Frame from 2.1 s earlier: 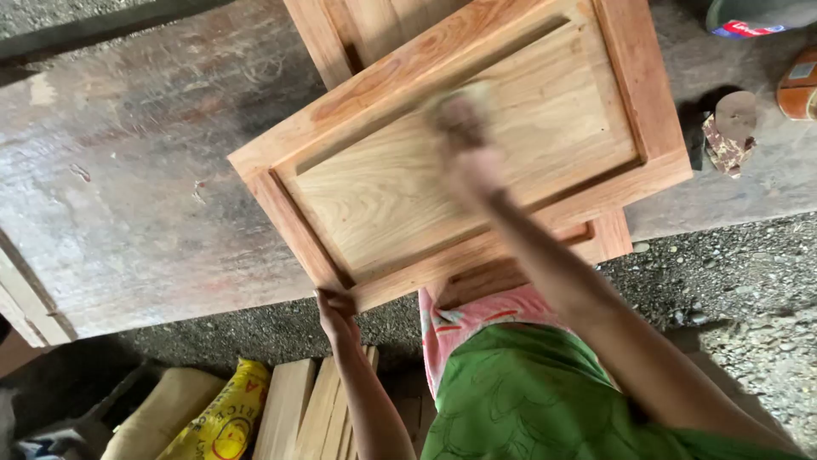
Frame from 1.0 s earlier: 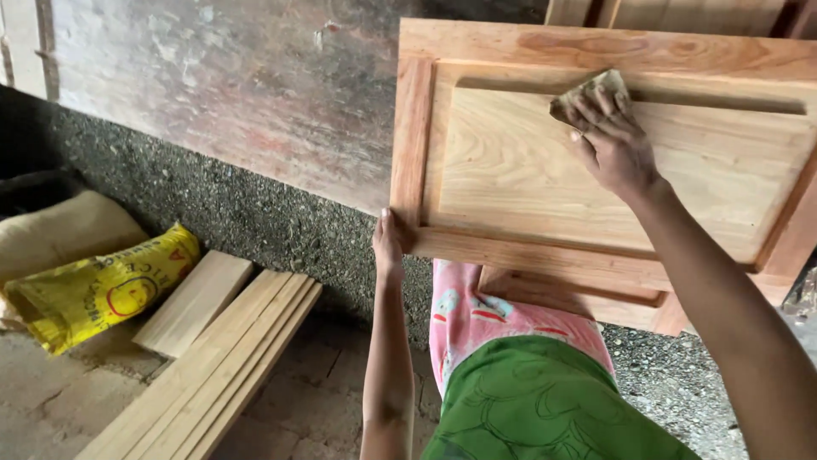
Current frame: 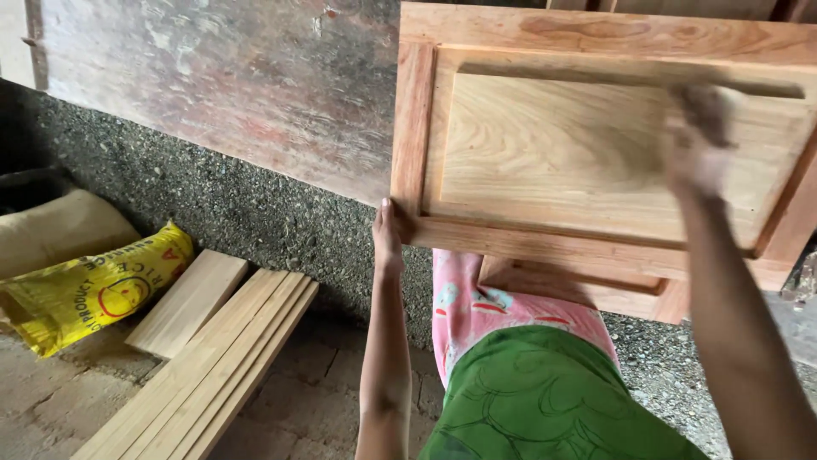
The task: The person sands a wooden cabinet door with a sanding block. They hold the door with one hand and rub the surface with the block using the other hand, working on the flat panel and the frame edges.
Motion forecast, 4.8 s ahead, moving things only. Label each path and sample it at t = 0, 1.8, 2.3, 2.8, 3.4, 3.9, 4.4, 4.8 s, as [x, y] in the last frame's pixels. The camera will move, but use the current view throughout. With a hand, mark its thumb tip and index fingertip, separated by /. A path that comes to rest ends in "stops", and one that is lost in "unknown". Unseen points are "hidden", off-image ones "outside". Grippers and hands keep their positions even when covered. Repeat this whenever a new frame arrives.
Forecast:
wooden cabinet door with pale raised panel: [615, 148] [605, 156] [610, 155] [606, 158] [610, 157] [611, 155] [596, 158] [601, 161]
folded sandpaper sanding pad: [705, 110] [615, 153] [620, 160] [563, 171] [649, 189] [657, 193] [671, 209] [679, 214]
right hand: [679, 121]/[672, 90] [580, 159]/[587, 147] [588, 172]/[599, 147] [523, 183]/[529, 166] [612, 197]/[618, 184] [619, 194]/[624, 175] [626, 206]/[639, 188] [636, 203]/[649, 193]

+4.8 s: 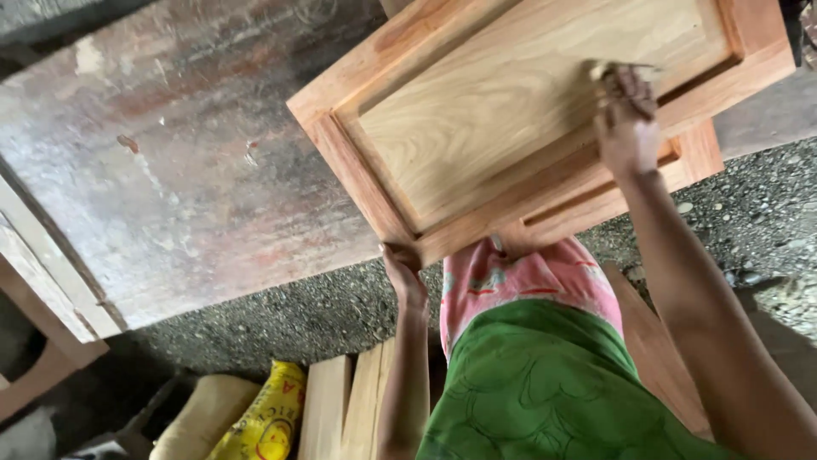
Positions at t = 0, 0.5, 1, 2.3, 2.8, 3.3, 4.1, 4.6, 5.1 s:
wooden cabinet door with pale raised panel: [530, 89] [520, 96] [500, 92] [510, 90] [516, 84] [525, 78] [529, 84] [527, 77] [548, 69]
folded sandpaper sanding pad: [624, 83] [663, 37] [708, 3] outside outside outside outside outside [389, 104]
left hand: [383, 239]/[394, 238] [381, 244]/[390, 244] [385, 242]/[388, 244] [383, 246]/[384, 250] [386, 241]/[387, 246] [394, 237]/[391, 240] [399, 234]/[396, 238] [390, 242]/[392, 242] [386, 247]/[396, 241]
right hand: [581, 101]/[585, 86] [641, 61]/[631, 37] [665, 33]/[664, 9] [629, 6]/[629, 4] outside [572, 1]/outside outside outside [395, 134]/[380, 120]

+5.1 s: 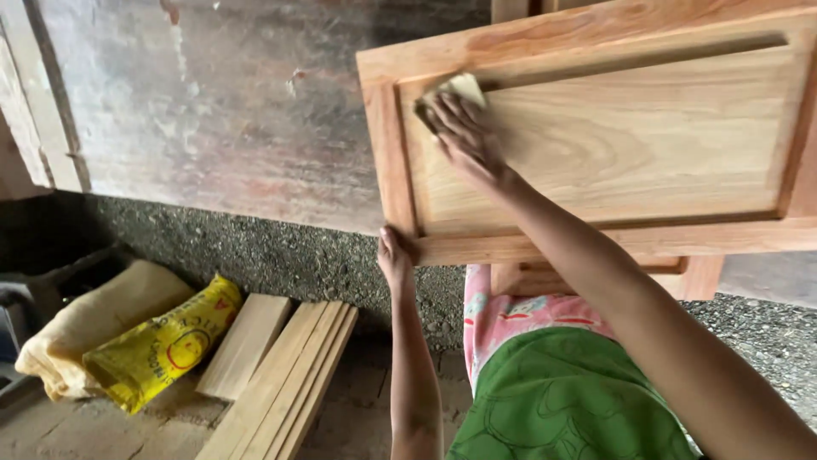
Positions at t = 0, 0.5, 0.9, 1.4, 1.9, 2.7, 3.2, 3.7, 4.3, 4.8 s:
wooden cabinet door with pale raised panel: [606, 141] [596, 141] [601, 136] [600, 130] [594, 135] [602, 132] [592, 126] [587, 121] [590, 134] [597, 133]
folded sandpaper sanding pad: [451, 102] [769, 67] [418, 100] [698, 105] [514, 132] [493, 163] [459, 153] [439, 148] [514, 131] [521, 155]
right hand: [442, 133]/[435, 113] [721, 79]/[748, 47] [411, 138]/[396, 117] [662, 130]/[683, 104] [506, 163]/[504, 144] [487, 195]/[467, 179] [465, 187]/[446, 178] [460, 182]/[435, 173] [508, 157]/[499, 145] [505, 185]/[521, 160]

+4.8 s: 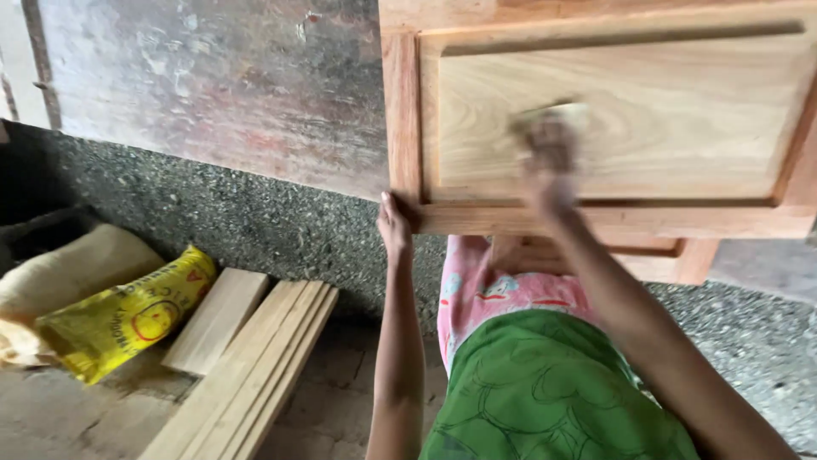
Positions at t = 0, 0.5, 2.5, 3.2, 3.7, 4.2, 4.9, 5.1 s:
wooden cabinet door with pale raised panel: [613, 118] [610, 131] [595, 126] [650, 115] [650, 115] [650, 115] [623, 109] [605, 106]
folded sandpaper sanding pad: [548, 125] [737, 179] [707, 131] [684, 108] outside [743, 213] [802, 163] [806, 159]
left hand: [384, 195]/[392, 190] [386, 198]/[400, 192] [384, 196]/[388, 190] [430, 216]/[428, 211] [583, 198]/[602, 208] [732, 196]/[706, 177] [744, 217]/[755, 169] [703, 212]/[721, 192]
right hand: [526, 156]/[548, 129] [706, 188]/[711, 163] [681, 144]/[714, 129] [662, 120]/[694, 88] outside [797, 221]/[813, 195] [793, 153]/[814, 145] [782, 151]/[808, 146]

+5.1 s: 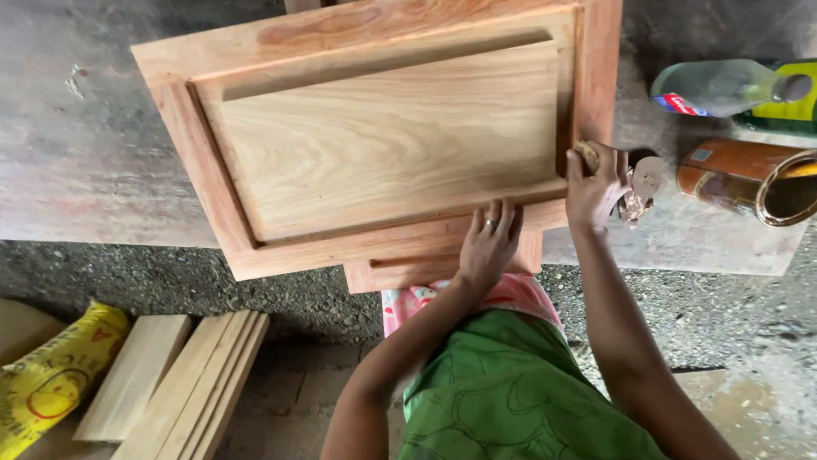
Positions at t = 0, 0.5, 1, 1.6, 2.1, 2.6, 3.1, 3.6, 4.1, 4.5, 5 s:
wooden cabinet door with pale raised panel: [396, 134] [386, 136] [393, 140] [403, 135] [400, 136] [401, 134] [412, 137] [410, 139] [413, 138] [415, 143] [420, 133]
folded sandpaper sanding pad: [587, 157] [581, 107] [583, 66] [594, 25] [599, 55] [596, 44] [590, 169] [588, 151] [586, 196] [583, 186] [591, 91]
left hand: [509, 219]/[517, 201] [497, 223]/[497, 201] [495, 224]/[496, 203] [498, 225]/[502, 208] [501, 224]/[502, 204] [498, 226]/[503, 206] [504, 225]/[509, 212] [504, 228]/[511, 216] [503, 229]/[511, 216] [505, 230]/[512, 222] [505, 229]/[512, 210]
right hand: [570, 150]/[585, 146] [574, 94]/[572, 92] [577, 46]/[583, 45] [582, 24]/[588, 35] [577, 32]/[593, 56] [584, 49]/[594, 67] [573, 147]/[586, 164] [571, 129]/[585, 146] [576, 185]/[584, 194] [576, 179]/[582, 185] [586, 94]/[594, 95]

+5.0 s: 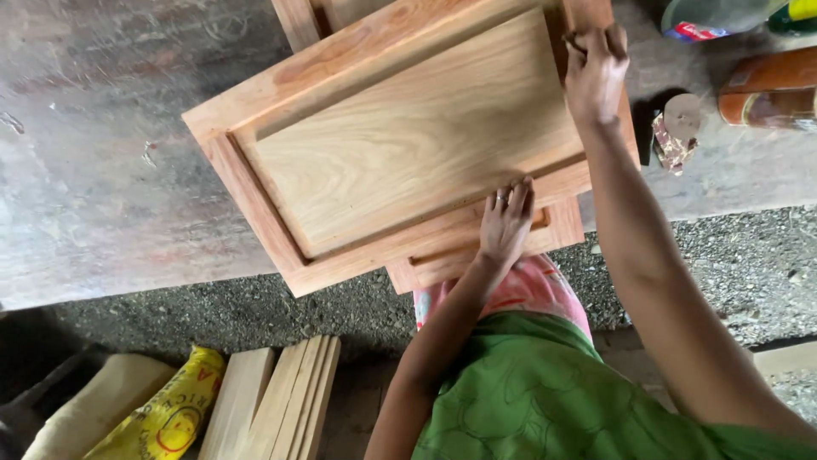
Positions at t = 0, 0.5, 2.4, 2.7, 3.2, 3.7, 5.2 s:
folded sandpaper sanding pad: [581, 43] [583, 54] outside [611, 149] [610, 148] [598, 124] [503, 190]
left hand: [525, 200]/[527, 180] [523, 201]/[525, 174] [523, 198]/[528, 175] [525, 193]/[532, 179] [524, 196]/[530, 181] [524, 202]/[527, 179] [286, 288]/[292, 285]
right hand: [577, 48]/[584, 46] [581, 54]/[583, 47] outside [601, 144]/[607, 148] [598, 148]/[609, 151] [585, 118]/[591, 122] [501, 195]/[497, 187]

